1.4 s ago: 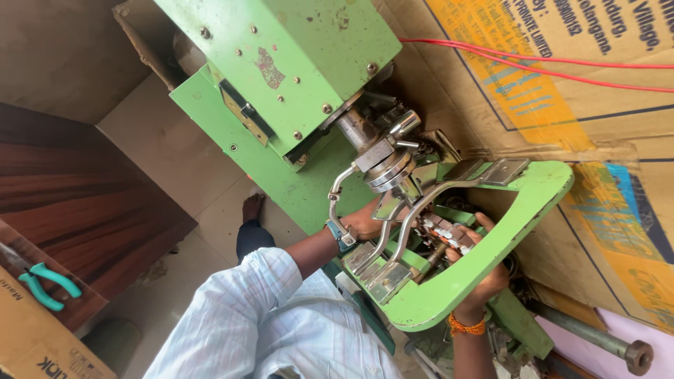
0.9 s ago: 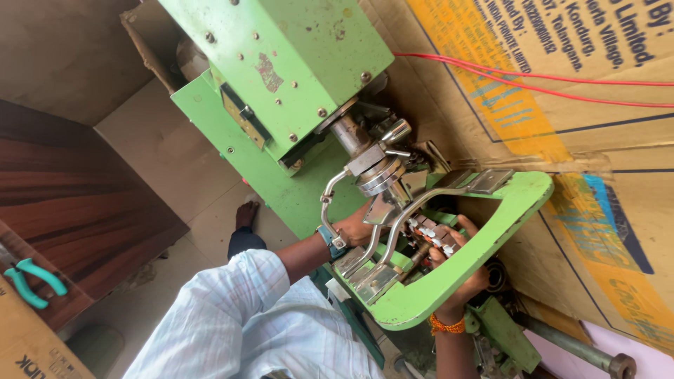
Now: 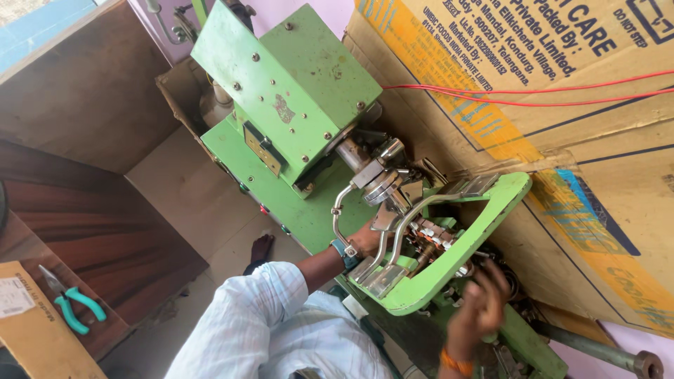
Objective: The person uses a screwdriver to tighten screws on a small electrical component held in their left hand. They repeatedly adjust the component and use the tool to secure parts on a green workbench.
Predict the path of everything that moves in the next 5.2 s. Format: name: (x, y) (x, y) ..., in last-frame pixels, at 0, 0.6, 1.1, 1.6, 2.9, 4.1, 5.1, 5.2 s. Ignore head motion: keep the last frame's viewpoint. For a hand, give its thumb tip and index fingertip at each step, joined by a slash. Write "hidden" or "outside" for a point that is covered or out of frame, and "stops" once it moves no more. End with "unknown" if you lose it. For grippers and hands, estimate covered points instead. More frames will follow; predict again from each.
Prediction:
small round metal component with flange and pin: (395, 200) (382, 188) (394, 189) (429, 178) (422, 372) (432, 361) (426, 354) (425, 352)
L-shaped metal hex key: hidden hidden hidden hidden outside outside (453, 373) (448, 370)
left hand: (403, 228)/(404, 225) (345, 206)/(357, 201) (359, 190)/(370, 171) (417, 197)/(425, 189) outside/(436, 373) (430, 373)/(447, 358) (422, 372)/(439, 351) (421, 370)/(439, 349)
right hand: (475, 279)/(477, 270) (472, 347)/(468, 338) unknown

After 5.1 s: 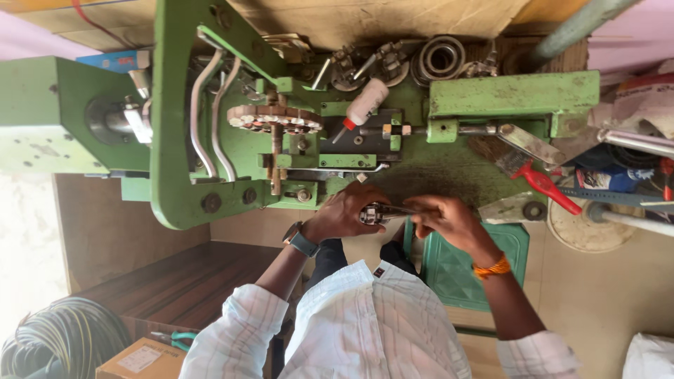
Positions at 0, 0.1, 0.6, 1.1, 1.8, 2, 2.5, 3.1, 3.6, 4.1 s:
L-shaped metal hex key: (404, 211) (401, 212) (394, 203) (401, 197) (412, 189) (404, 190) (398, 180) (380, 173) (381, 186) (413, 179)
left hand: (381, 231)/(387, 202) (380, 230)/(386, 201) (376, 231)/(385, 199) (373, 229)/(385, 199) (375, 227)/(374, 195) (375, 225)/(372, 194) (372, 226)/(376, 197) (377, 219)/(371, 196) (377, 213)/(370, 193) (380, 220)/(369, 184)
right hand: (414, 215)/(406, 207) (415, 219)/(408, 217) (424, 207)/(412, 192) (412, 208)/(399, 198) (406, 200)/(406, 195) (398, 204)/(398, 197) (394, 197)/(397, 196) (367, 178)/(381, 169) (368, 195)/(368, 194) (428, 184)/(430, 171)

